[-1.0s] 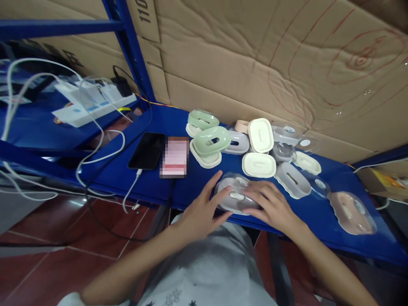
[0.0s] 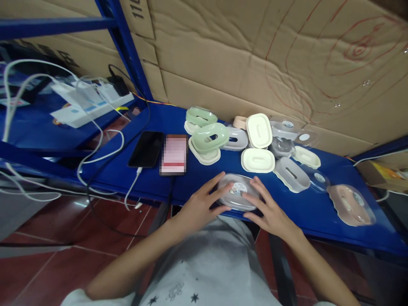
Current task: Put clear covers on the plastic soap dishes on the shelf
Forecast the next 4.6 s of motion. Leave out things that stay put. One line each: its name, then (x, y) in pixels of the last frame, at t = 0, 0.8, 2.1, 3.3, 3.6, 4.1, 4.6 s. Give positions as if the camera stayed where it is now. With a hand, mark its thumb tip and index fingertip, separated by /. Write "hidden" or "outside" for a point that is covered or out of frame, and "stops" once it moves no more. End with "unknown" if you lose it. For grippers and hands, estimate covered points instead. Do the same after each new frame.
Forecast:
lavender soap dish: (237, 194) hidden (336, 169) stops
clear cover with sticker: (237, 190) hidden (337, 166) stops
lavender soap dish: (291, 174) (291, 174) (239, 189) (242, 196) (240, 197) (303, 185) (308, 182)
clear cover with sticker: (317, 180) (317, 180) (317, 180) (242, 193) (241, 194) (302, 181) (309, 180)
cream soap dish base: (258, 160) (258, 160) (258, 160) (258, 160) (258, 160) (258, 160) (242, 176)
left hand: (227, 206)/(233, 184) (229, 206)/(234, 197) (228, 207)/(232, 191) (228, 212)/(229, 177) (227, 211)/(230, 180) (226, 206)/(233, 190) (227, 204)/(235, 186)

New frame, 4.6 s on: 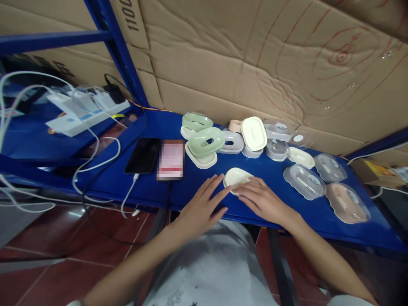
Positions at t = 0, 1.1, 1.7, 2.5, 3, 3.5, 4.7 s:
cream soap dish base: (239, 179) (235, 204) hidden hidden hidden hidden hidden
lavender soap dish: (231, 142) (233, 189) (237, 198) (236, 201) (236, 199) (235, 200) (229, 199)
cream soap dish base: (254, 133) (254, 133) (253, 171) stops
clear cover with sticker: hidden (223, 134) (223, 134) (223, 134) (223, 134) (222, 132) (227, 195)
left hand: (225, 208)/(232, 189) (225, 207)/(230, 193) (227, 212)/(231, 199) (228, 215)/(231, 202) (227, 214)/(231, 202) (227, 215)/(231, 201) (225, 213)/(228, 183)
right hand: (243, 196)/(231, 190) (241, 213)/(236, 202) (249, 181)/(238, 174) (235, 146)/(224, 137) (232, 140)/(217, 132) (230, 140)/(214, 125) (225, 217)/(220, 194)

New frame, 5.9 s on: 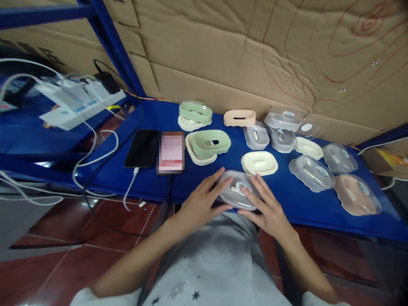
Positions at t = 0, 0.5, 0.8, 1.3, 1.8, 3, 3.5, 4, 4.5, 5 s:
lavender soap dish: (237, 191) (240, 193) (237, 194) (236, 192) (236, 193) (236, 191) (254, 189) (370, 161) (356, 155) (357, 156)
clear cover with sticker: (238, 188) (240, 190) (238, 190) (237, 189) (237, 189) (237, 188) (255, 185) (371, 157) (358, 152) (358, 153)
left hand: (230, 207)/(233, 176) (231, 207)/(234, 177) (230, 207)/(233, 177) (228, 207)/(230, 176) (227, 207)/(230, 179) (227, 206)/(229, 177) (225, 199)/(227, 173) (225, 198)/(230, 189) stops
right hand: (242, 210)/(243, 190) (243, 212)/(243, 191) (243, 214)/(240, 196) (244, 212)/(240, 192) (243, 214)/(238, 195) (242, 211)/(237, 192) (257, 208)/(255, 188) (358, 162)/(378, 153) (341, 154)/(365, 141) (301, 136)/(305, 143)

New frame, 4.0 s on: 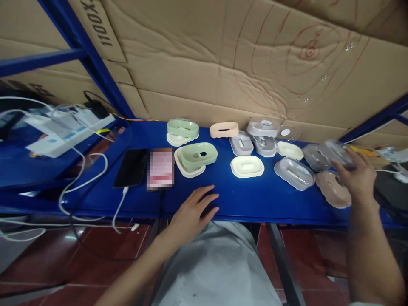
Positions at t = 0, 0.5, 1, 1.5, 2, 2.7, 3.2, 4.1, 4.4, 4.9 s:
lavender soap dish: (338, 156) (326, 152) stops
clear cover with sticker: (339, 152) (327, 149) stops
cream soap dish base: (289, 150) (289, 150) (288, 150) (242, 171) (218, 190) (219, 202) hidden hidden hidden hidden
green soap dish: (199, 155) (199, 155) (199, 155) (199, 155) (197, 154) (220, 187) (223, 189) (219, 193) (222, 193) (223, 194)
clear cover with sticker: (184, 127) (184, 127) (184, 127) (184, 127) (184, 127) (184, 127) (184, 127) (225, 176) (222, 189) (223, 190)
left hand: (216, 206)/(219, 197) (216, 207)/(219, 198) (216, 207)/(219, 198) (221, 215)/(222, 189) (218, 207)/(217, 202) (214, 205)/(219, 193) (216, 207)/(221, 198) (214, 205)/(207, 176) (214, 206)/(215, 184) (213, 207)/(216, 187)
right hand: (332, 158)/(347, 148) (318, 152)/(335, 139) (281, 140)/(286, 146) (243, 187)/(239, 181) (217, 162)/(210, 156) (233, 203)/(224, 196) (216, 166)/(207, 157) (240, 189)/(238, 173) (235, 207)/(232, 188) (239, 210)/(234, 195)

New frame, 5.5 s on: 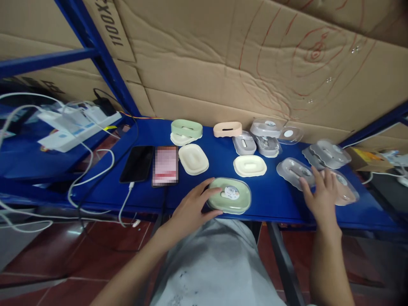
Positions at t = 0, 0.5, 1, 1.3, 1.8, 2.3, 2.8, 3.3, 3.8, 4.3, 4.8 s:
lavender soap dish: (296, 173) (256, 171) (255, 171) (255, 171) (255, 170) (268, 168) (252, 169) stops
clear cover with sticker: (297, 171) (257, 169) (256, 168) (256, 168) (256, 167) (269, 165) stops
cream soap dish base: (250, 166) (250, 166) (250, 166) (250, 166) (250, 166) (250, 166) (230, 183) (223, 189) (215, 195) (217, 199) hidden
green soap dish: (228, 196) (232, 203) (247, 215) (306, 172) (300, 164) stops
clear cover with sticker: (229, 194) (233, 201) (248, 211) (307, 170) (301, 162) stops
peach soap dish: (228, 129) (228, 129) (228, 129) (228, 129) (228, 129) (228, 129) (228, 129) (226, 130) (226, 176) (222, 186) (223, 187)
left hand: (218, 211)/(222, 191) (221, 218)/(225, 196) (224, 229)/(227, 193) (223, 217)/(229, 194) (214, 198)/(218, 182) (206, 188)/(206, 176) (217, 196)/(222, 184) (216, 203)/(215, 199) (214, 201)/(215, 181) (215, 202)/(221, 194) (216, 203)/(221, 194)
right hand: (299, 181)/(309, 168) (263, 191)/(274, 170) (255, 236)/(256, 220) (302, 179)/(313, 164) (269, 182)/(267, 167) (249, 177)/(246, 168) (238, 164)/(234, 157) (229, 136)/(226, 127) (235, 189)/(227, 180) (233, 203)/(222, 196) (229, 136)/(234, 130)

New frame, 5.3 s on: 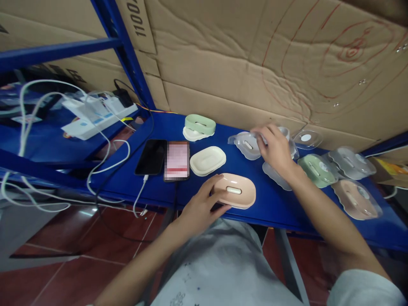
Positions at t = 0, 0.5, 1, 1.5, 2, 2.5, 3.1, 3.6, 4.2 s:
green soap dish: (317, 171) (317, 171) (317, 171) (317, 171) (317, 171) (298, 173) (295, 175) stops
clear cover with sticker: (319, 168) (319, 168) (319, 168) (319, 168) (319, 168) (300, 170) (297, 172) stops
peach soap dish: (235, 190) (234, 193) (232, 192) (235, 194) (238, 196) (241, 199) (347, 173) (318, 174) (319, 174)
clear cover with sticker: (274, 136) (235, 188) (233, 189) (236, 190) (238, 192) (242, 195) (349, 168) (319, 171) (321, 172)
lavender soap dish: (280, 136) (269, 136) stops
left hand: (227, 204)/(228, 194) (228, 205)/(224, 173) (227, 206)/(226, 177) (225, 206)/(226, 179) (228, 209)/(225, 181) (232, 214)/(227, 183) (234, 212)/(238, 189) (230, 206)/(235, 200) (226, 199)/(231, 190)
right hand: (260, 137)/(249, 132) (248, 208)/(239, 194) (243, 210)/(232, 197) (254, 204)/(252, 181) (300, 183)/(308, 168) (308, 186)/(316, 172) (331, 187)/(365, 173) (323, 172)/(328, 166) (311, 136)/(312, 138)

